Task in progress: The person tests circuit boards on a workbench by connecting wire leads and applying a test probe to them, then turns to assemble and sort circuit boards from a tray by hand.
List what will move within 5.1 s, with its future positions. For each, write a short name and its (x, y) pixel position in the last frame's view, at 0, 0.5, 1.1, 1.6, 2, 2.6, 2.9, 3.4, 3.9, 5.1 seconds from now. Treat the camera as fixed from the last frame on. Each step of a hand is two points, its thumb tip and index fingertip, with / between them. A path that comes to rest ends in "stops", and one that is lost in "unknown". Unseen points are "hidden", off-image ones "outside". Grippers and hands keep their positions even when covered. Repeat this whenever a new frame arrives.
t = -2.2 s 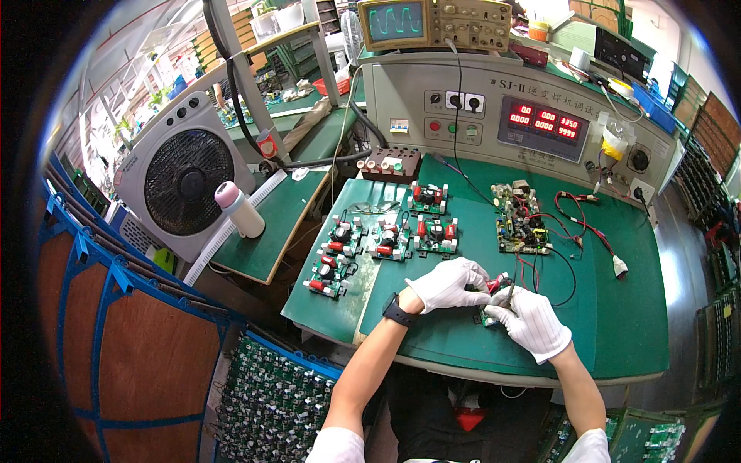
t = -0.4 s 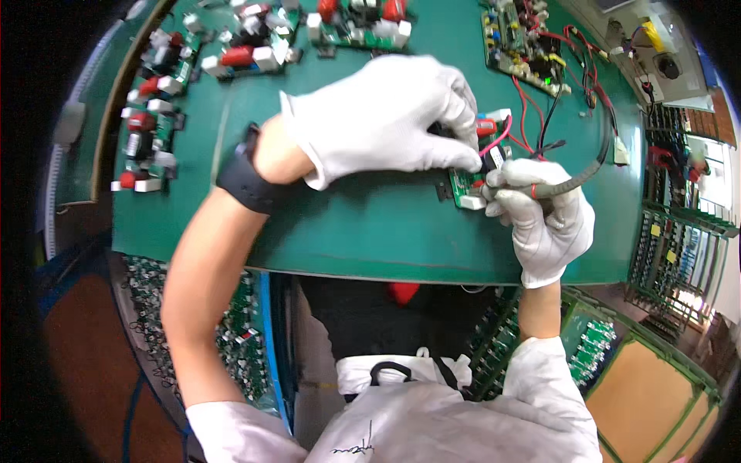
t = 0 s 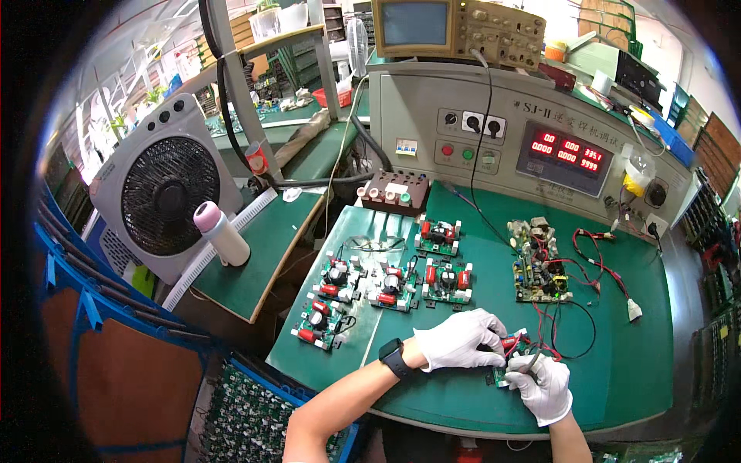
gray test probe with cable: (527, 365) (524, 363) (524, 361) (525, 362) (548, 362) (544, 317) (529, 321) (523, 321) (525, 331) (612, 300)
red wire test lead: (513, 345) (513, 343) (512, 342) (512, 343) (508, 342) (502, 341) (496, 345) (492, 348) (496, 347) (554, 326)
left hand: (497, 365)/(496, 356) (496, 364)/(493, 354) (496, 364)/(494, 354) (497, 363)/(494, 354) (495, 363)/(493, 355) (489, 361)/(477, 347) (479, 362)/(478, 345) (481, 361)/(480, 353) (481, 364)/(468, 350) (521, 338)/(516, 329)
right hand: (504, 378)/(512, 368) (502, 377)/(510, 365) (501, 378)/(511, 367) (501, 377)/(508, 363) (519, 372)/(522, 364) (523, 329)/(524, 324) (516, 336)/(521, 326) (509, 349)/(511, 340) (512, 343)/(515, 338) (625, 290)/(611, 281)

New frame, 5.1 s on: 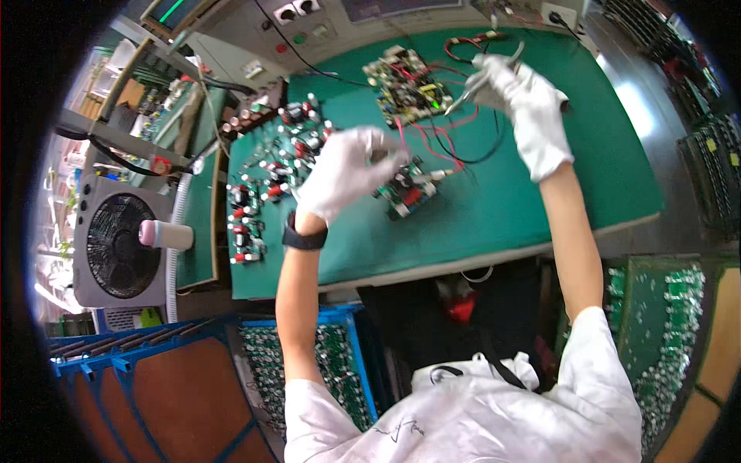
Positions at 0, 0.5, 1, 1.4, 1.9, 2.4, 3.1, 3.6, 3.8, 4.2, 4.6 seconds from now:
green circuit board with red capacitors: (408, 189) (408, 189) (409, 189) (406, 187) (405, 180) (413, 174) (394, 191) (289, 219) (292, 212) (286, 222) (286, 222)
gray test probe with cable: (480, 83) (564, 137) stops
red wire test lead: (431, 137) (520, 132) stops
white plug with red and black wires: (440, 175) (440, 175) (431, 177) (418, 172) (453, 174) stops
left hand: (398, 162)/(393, 156) (437, 143)/(423, 135) (419, 181)/(414, 170) (413, 187)/(410, 169) (412, 185)/(399, 166) (408, 194)/(407, 172) (371, 204)/(381, 185) (276, 229)/(268, 221) (280, 224)/(269, 218) (279, 226)/(267, 211) (399, 178)/(401, 150)
right hand: (492, 67)/(476, 66) (555, 111)/(561, 118) (441, 180)/(434, 160) (430, 180)/(424, 166) (456, 180)/(451, 160) (461, 182)/(457, 157) (467, 169)/(458, 151) (461, 177)/(460, 159) (459, 178)/(458, 161) (451, 205)/(455, 189) (583, 297)/(594, 291)

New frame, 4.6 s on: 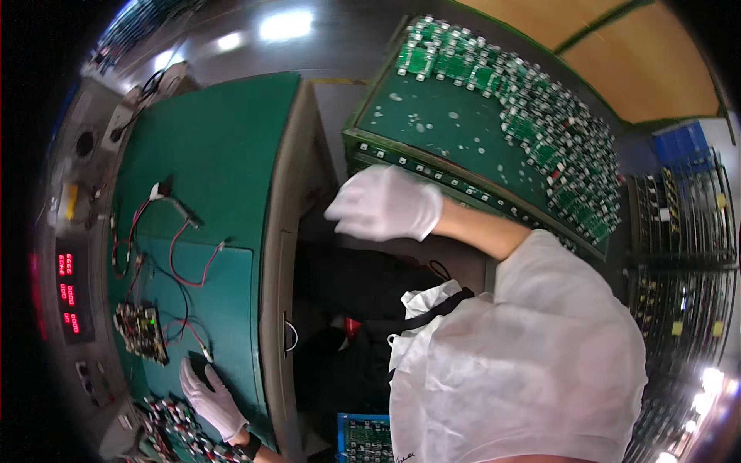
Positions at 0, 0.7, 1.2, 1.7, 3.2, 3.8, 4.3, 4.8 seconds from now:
green circuit board with red capacitors: hidden (521, 121) (451, 117) (233, 369) (198, 368) (198, 366) (191, 351) (194, 363)
gray test probe with cable: (182, 211) (182, 211) (182, 211) (182, 211) (182, 211) (182, 211) (182, 211) (196, 188)
white plug with red and black wires: (207, 354) (207, 354) (207, 354) (207, 354) (195, 351) (194, 352) (178, 323) (186, 333)
left hand: (204, 368)/(183, 359) (188, 329)/(181, 331) (244, 352)/(242, 336) (211, 383)/(203, 362) (200, 366)/(205, 361) (203, 363)/(205, 358) (188, 340)/(190, 336) (212, 264)/(211, 279)
right hand: (346, 229)/(342, 214) (528, 129)/(531, 118) (480, 128)/(479, 116) (255, 343)/(252, 366) (188, 334)/(179, 351) (188, 331)/(182, 350) (178, 313)/(155, 323) (187, 200)/(205, 179)

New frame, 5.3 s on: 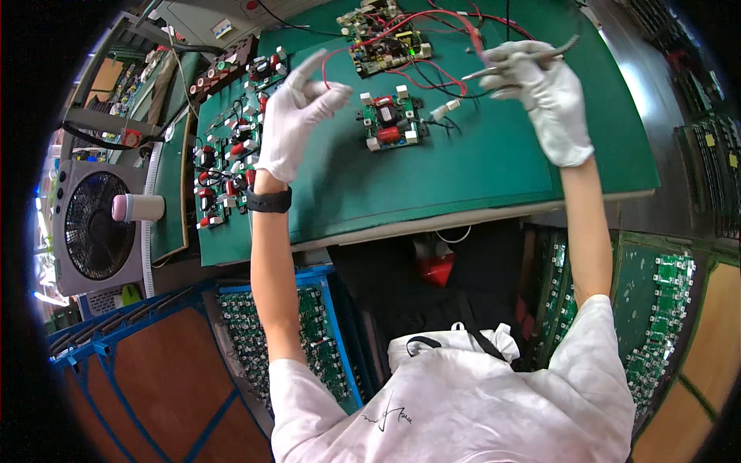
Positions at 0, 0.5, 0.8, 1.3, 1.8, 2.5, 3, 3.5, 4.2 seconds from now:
gray test probe with cable: (509, 64) (453, 77) (454, 82) (448, 93) (453, 97) (446, 98) (449, 109) (451, 106) (452, 104)
red wire test lead: (370, 38) (373, 68) (375, 69) (378, 71) (382, 76) (373, 82) (379, 84) stops
left hand: (344, 87)/(326, 56) (372, 112)/(366, 95) (371, 114)/(364, 94) (373, 122)/(362, 117) (377, 131)/(372, 123) (368, 124)/(355, 123) (377, 129)/(372, 119) stops
right hand: (519, 54)/(500, 48) (436, 83)/(436, 71) (438, 86)/(439, 76) (433, 98)/(433, 93) (434, 96)/(436, 95) (427, 102)/(431, 100) (432, 104)/(437, 106) stops

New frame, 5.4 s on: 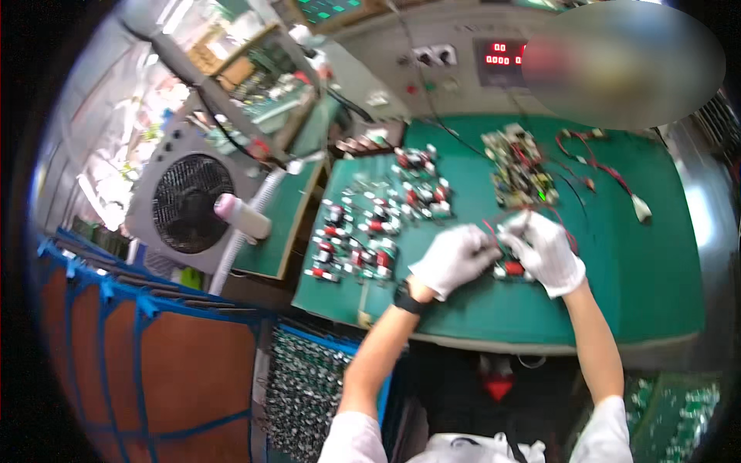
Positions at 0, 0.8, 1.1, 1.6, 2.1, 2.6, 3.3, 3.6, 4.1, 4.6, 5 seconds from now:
gray test probe with cable: (518, 227) (522, 236) (517, 239) (516, 242) (517, 241) (519, 237) (534, 256) (541, 255) (517, 245) (520, 243) (580, 216)
left hand: (496, 254)/(484, 249) (495, 251)/(485, 244) (491, 252)/(482, 250) (492, 255)/(491, 243) (493, 255)/(490, 243) (494, 254)/(488, 247) (496, 262)/(489, 250) (495, 264)/(488, 257) (495, 258)/(490, 250) (495, 258)/(492, 248) (490, 236)/(485, 234)
right hand: (505, 241)/(513, 234) (506, 247)/(510, 237) (501, 256)/(508, 246) (501, 258)/(507, 248) (501, 257)/(507, 247) (499, 255)/(507, 247) (501, 257)/(508, 248) (507, 265)/(513, 253) (502, 260)/(511, 251) (503, 258)/(511, 250) (573, 218)/(565, 203)

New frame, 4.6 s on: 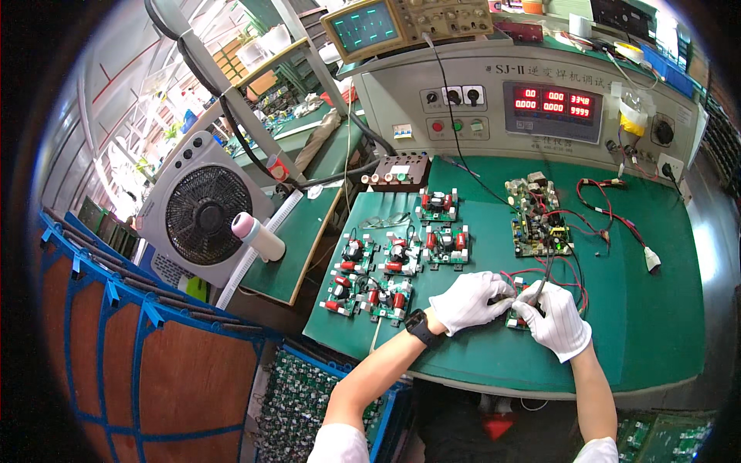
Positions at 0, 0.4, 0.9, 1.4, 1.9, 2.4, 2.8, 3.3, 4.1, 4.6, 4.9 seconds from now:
green circuit board with red capacitors: (522, 304) (527, 300) (527, 300) (536, 302) (537, 303) (532, 303) (523, 308) (519, 296) (435, 444) outside outside
gray test probe with cable: (534, 294) (595, 271) (637, 292) (641, 304) (641, 304) (641, 304) (641, 304) (641, 304) hidden hidden hidden
red wire test lead: (515, 273) (508, 275) (608, 297) (637, 317) (637, 317) (637, 317) (637, 317) (637, 317) (637, 317) hidden hidden
white plug with red and black wires: hidden (568, 313) (568, 313) (566, 314) (565, 316) (575, 313) (579, 336) stops
left hand: (508, 305)/(506, 295) (506, 284)/(500, 282) (615, 336)/(607, 334) (549, 315)/(544, 305) (551, 317)/(547, 310) (541, 314)/(538, 309) (501, 301)/(505, 292) (518, 294)/(494, 282) (424, 445)/(437, 444) outside outside
right hand: (517, 308)/(524, 300) (587, 273)/(581, 257) (641, 277)/(636, 282) (569, 311)/(572, 297) (561, 317)/(562, 311) (570, 310)/(568, 304) (586, 289)/(572, 283) (585, 275)/(570, 277) (610, 296)/(597, 300) (625, 268)/(606, 266) (611, 367)/(599, 351)

